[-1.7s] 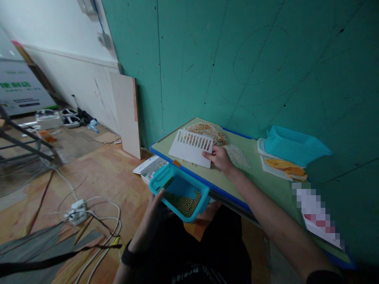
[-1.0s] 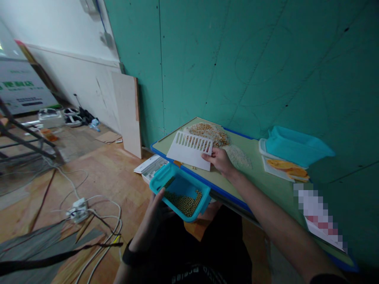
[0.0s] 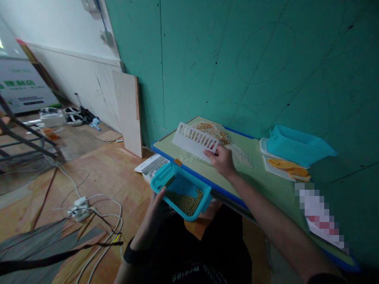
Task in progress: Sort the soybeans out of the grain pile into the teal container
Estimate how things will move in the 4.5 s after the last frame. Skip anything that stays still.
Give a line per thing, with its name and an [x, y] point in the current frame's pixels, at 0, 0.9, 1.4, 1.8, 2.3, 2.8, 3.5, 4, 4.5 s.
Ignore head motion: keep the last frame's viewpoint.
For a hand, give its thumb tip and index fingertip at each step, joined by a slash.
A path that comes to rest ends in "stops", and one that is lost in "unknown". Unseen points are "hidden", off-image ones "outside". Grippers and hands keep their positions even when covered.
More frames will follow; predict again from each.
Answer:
teal container with soybeans: [181, 191] [177, 189] [174, 188] [174, 188] [174, 187] [174, 188] [173, 188] [174, 187] hidden
white slotted plastic scraper: [195, 142] [199, 143] [195, 146] [193, 147] [192, 147] [188, 152] [192, 146] [187, 147] [185, 148]
left hand: [165, 186]/[169, 181] [163, 187]/[158, 183] [159, 185]/[157, 182] [158, 186]/[155, 185] [158, 186]/[156, 183] [158, 186]/[159, 184] [158, 186]/[155, 184] [159, 184]/[155, 181] unknown
right hand: [203, 151]/[205, 151] [204, 148]/[207, 146] [201, 151]/[203, 149] [199, 153]/[202, 151] [198, 154]/[201, 152] [195, 158]/[198, 155] [197, 151]/[200, 150] [192, 153]/[195, 151] [190, 155]/[193, 151]

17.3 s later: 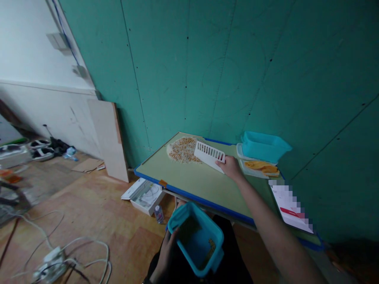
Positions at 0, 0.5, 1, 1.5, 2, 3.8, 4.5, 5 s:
teal container with soybeans: [195, 238] [194, 236] [193, 230] [191, 228] [168, 212] [162, 211] stops
white slotted plastic scraper: [210, 156] [210, 156] [210, 157] [201, 155] [188, 151] [182, 155] [182, 152] [178, 150]
left hand: [178, 223]/[178, 218] [178, 223]/[178, 219] [174, 220]/[176, 215] [173, 219]/[173, 216] [151, 213]/[151, 211] [145, 210]/[144, 205] [143, 211]/[144, 206] [141, 210]/[143, 207]
right hand: [217, 161]/[216, 161] [217, 161]/[217, 161] [218, 162]/[218, 162] [209, 160]/[209, 160] [196, 156]/[196, 156] [189, 158]/[189, 157] [189, 156]/[189, 154] [185, 153]/[185, 152]

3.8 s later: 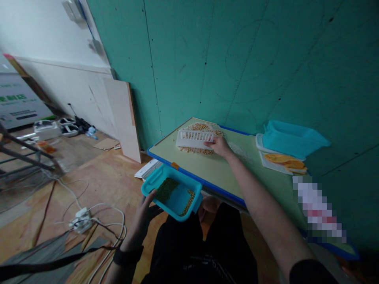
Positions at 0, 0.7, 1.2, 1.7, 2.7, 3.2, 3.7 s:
teal container with soybeans: [172, 192] [171, 191] [170, 192] [172, 194] [186, 199] [188, 201] [189, 202]
white slotted plastic scraper: [195, 140] [195, 137] [192, 135] [192, 139] [218, 144] [215, 145] [211, 147]
left hand: [156, 189]/[155, 184] [154, 189]/[155, 184] [153, 188]/[154, 186] [155, 189]/[157, 187] [170, 191]/[169, 189] stops
right hand: [202, 144]/[202, 143] [203, 142]/[202, 140] [198, 139]/[199, 137] [196, 142]/[198, 139] [227, 150]/[228, 152] [223, 151]/[224, 152] [219, 153]/[219, 152]

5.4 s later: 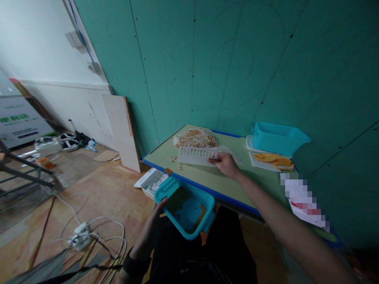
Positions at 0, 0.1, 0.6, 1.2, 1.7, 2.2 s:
teal container with soybeans: hidden [184, 207] [182, 205] [181, 206] [181, 205] [178, 202]
white slotted plastic scraper: [197, 156] [196, 157] [219, 149] [238, 165] [213, 176] [194, 184]
right hand: [206, 161]/[205, 159] [205, 162]/[205, 160] [227, 156]/[226, 157] [249, 173]/[248, 175] [227, 186]/[220, 184] [212, 193]/[202, 190]

